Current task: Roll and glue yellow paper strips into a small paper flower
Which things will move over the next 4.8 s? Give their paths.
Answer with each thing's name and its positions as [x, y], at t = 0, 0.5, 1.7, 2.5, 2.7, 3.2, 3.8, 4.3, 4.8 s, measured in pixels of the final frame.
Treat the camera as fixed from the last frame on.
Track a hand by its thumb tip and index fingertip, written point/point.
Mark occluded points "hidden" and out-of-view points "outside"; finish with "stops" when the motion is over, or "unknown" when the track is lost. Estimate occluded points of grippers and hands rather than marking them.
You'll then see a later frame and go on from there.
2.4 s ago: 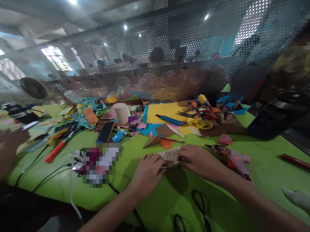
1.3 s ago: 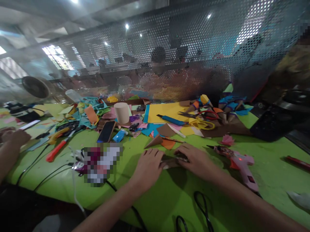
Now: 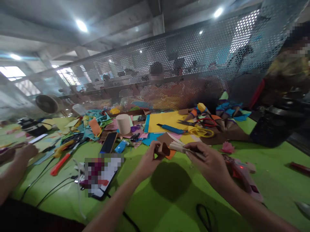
brown paper cone: [164, 150] [169, 158] [170, 165] [172, 169] [172, 169] [169, 168] [167, 163] stops
beige tissue piece: [180, 148] [175, 157] hidden [175, 166] [173, 165] hidden hidden hidden hidden
left hand: [162, 155]/[161, 147] [172, 163]/[172, 158] [174, 172]/[172, 168] [176, 175]/[173, 171] [177, 176]/[174, 172] [176, 177]/[175, 170] [177, 170]/[170, 165] [176, 172]/[170, 165] [175, 175]/[175, 162]
right hand: [187, 151]/[184, 148] [184, 163]/[177, 162] [181, 165]/[175, 165] [180, 164]/[175, 164] [179, 165]/[177, 168] [170, 178]/[169, 172] [175, 173]/[168, 167] [177, 172]/[168, 165] [175, 175]/[165, 167]

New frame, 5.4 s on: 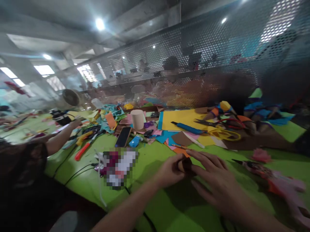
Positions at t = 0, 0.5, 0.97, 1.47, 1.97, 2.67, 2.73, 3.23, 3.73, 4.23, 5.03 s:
brown paper cone: [185, 165] [167, 148] stops
beige tissue roll: [138, 119] [138, 119] [137, 118] [136, 116] [188, 133] [180, 161] [180, 162] [157, 134] [140, 121] stops
beige tissue piece: hidden hidden hidden hidden hidden [216, 150] [216, 151] [234, 161] [208, 154] [206, 153] [188, 178]
left hand: [192, 177]/[188, 168] [168, 153]/[165, 145] [140, 119]/[129, 115] [139, 112]/[132, 111] [194, 148]/[181, 124] [168, 144]/[183, 150] [168, 144]/[182, 151] [158, 121]/[149, 119] [144, 115]/[133, 112] [163, 119]/[157, 111] [180, 191]/[181, 194]
right hand: [194, 175]/[184, 165] [195, 171]/[187, 155] [197, 173]/[185, 160] [199, 169]/[188, 158] [218, 146]/[207, 132] [231, 138]/[224, 137] [230, 138]/[222, 137] [228, 141]/[229, 147] [220, 145]/[215, 141] [215, 149]/[215, 146] [204, 190]/[201, 194]

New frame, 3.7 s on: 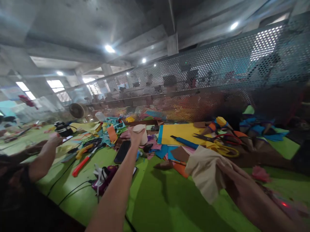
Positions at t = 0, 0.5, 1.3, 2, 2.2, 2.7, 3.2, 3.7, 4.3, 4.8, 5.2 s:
beige tissue piece: [206, 171] [204, 171] [188, 198] [186, 194] [186, 191] [187, 192] [188, 187] [189, 187] [187, 188] [187, 188] [190, 185]
left hand: [145, 129]/[134, 126] [162, 134]/[157, 126] [180, 213]/[182, 217] [186, 220]/[183, 208] [180, 200]/[180, 202] [180, 199]/[180, 195] [178, 187]/[178, 175] [180, 189]/[180, 178] [181, 191]/[182, 185] [181, 186]/[184, 183] [182, 179]/[182, 183]
right hand: [217, 162]/[212, 157] [211, 166]/[212, 162] [205, 213]/[203, 217] [207, 209]/[202, 209] [202, 198]/[202, 203] [201, 200]/[199, 198] [199, 185]/[192, 176] [200, 188]/[191, 179] [199, 188]/[193, 188] [195, 191]/[189, 186] [196, 185]/[194, 187]

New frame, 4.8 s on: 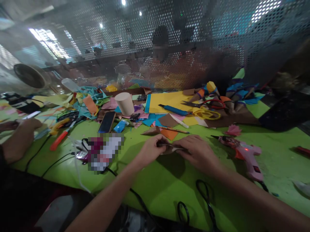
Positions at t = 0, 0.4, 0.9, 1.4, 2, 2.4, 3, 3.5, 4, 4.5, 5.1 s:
brown paper cone: [153, 131] [153, 131] [155, 130] [166, 131] [173, 144] [174, 144] [176, 146] [177, 143] [173, 142] [177, 144] [176, 143]
beige tissue piece: [172, 148] [175, 145] [181, 134] [184, 132] [181, 143] [179, 143] hidden hidden [180, 141] [181, 141] [177, 140]
left hand: [167, 147]/[169, 145] [168, 142]/[168, 145] [152, 135]/[154, 128] [164, 138]/[166, 130] [171, 150]/[174, 142] [176, 154]/[176, 147] [179, 159]/[176, 150] [179, 144]/[178, 147] [176, 141]/[176, 142] [180, 148]/[180, 145] [181, 145]/[179, 142]
right hand: [178, 150]/[173, 147] [180, 145]/[178, 147] [187, 136]/[184, 136] [193, 136]/[187, 135] [182, 143]/[179, 146] [183, 145]/[174, 144] [188, 149]/[177, 151] [185, 147]/[178, 146] [187, 143]/[180, 138] [182, 146]/[187, 136] [186, 143]/[177, 141]

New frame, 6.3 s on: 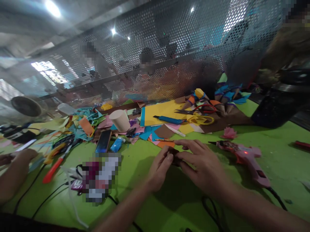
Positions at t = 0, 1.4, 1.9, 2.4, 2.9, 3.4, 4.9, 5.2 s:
brown paper cone: [174, 157] [175, 157] [170, 151] [169, 150] [170, 154] [164, 143] [173, 147] [172, 146]
beige tissue piece: hidden hidden [168, 151] [168, 148] [166, 145] [164, 142] hidden hidden
left hand: [173, 154]/[176, 157] [172, 150]/[180, 151] [176, 162]/[175, 147] [177, 157]/[174, 145] [177, 158]/[176, 150] [169, 150]/[168, 139] [175, 155]/[177, 145] [177, 155]/[175, 142]
right hand: [180, 158]/[174, 159] [179, 159]/[176, 157] [180, 158]/[171, 149] [180, 160]/[170, 147] [178, 165]/[167, 153] [181, 154]/[173, 139] [179, 158]/[172, 147] [183, 153]/[175, 139]

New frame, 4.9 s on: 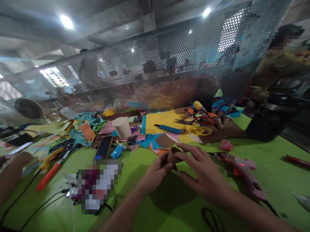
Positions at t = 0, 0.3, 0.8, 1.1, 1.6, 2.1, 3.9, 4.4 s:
brown paper cone: [174, 156] [173, 155] [167, 152] [170, 154] [170, 156] [171, 157] [162, 173] [162, 173]
left hand: [176, 164]/[177, 154] [178, 164]/[175, 152] [170, 156]/[168, 148] [173, 159]/[172, 149] [175, 161]/[176, 151] [173, 160]/[174, 158] unknown
right hand: [180, 167]/[174, 156] [184, 163]/[177, 148] [189, 154]/[183, 144] [185, 161]/[177, 149] [181, 167]/[170, 153] [183, 162]/[176, 149] [188, 156]/[182, 147] [189, 155]/[183, 145]

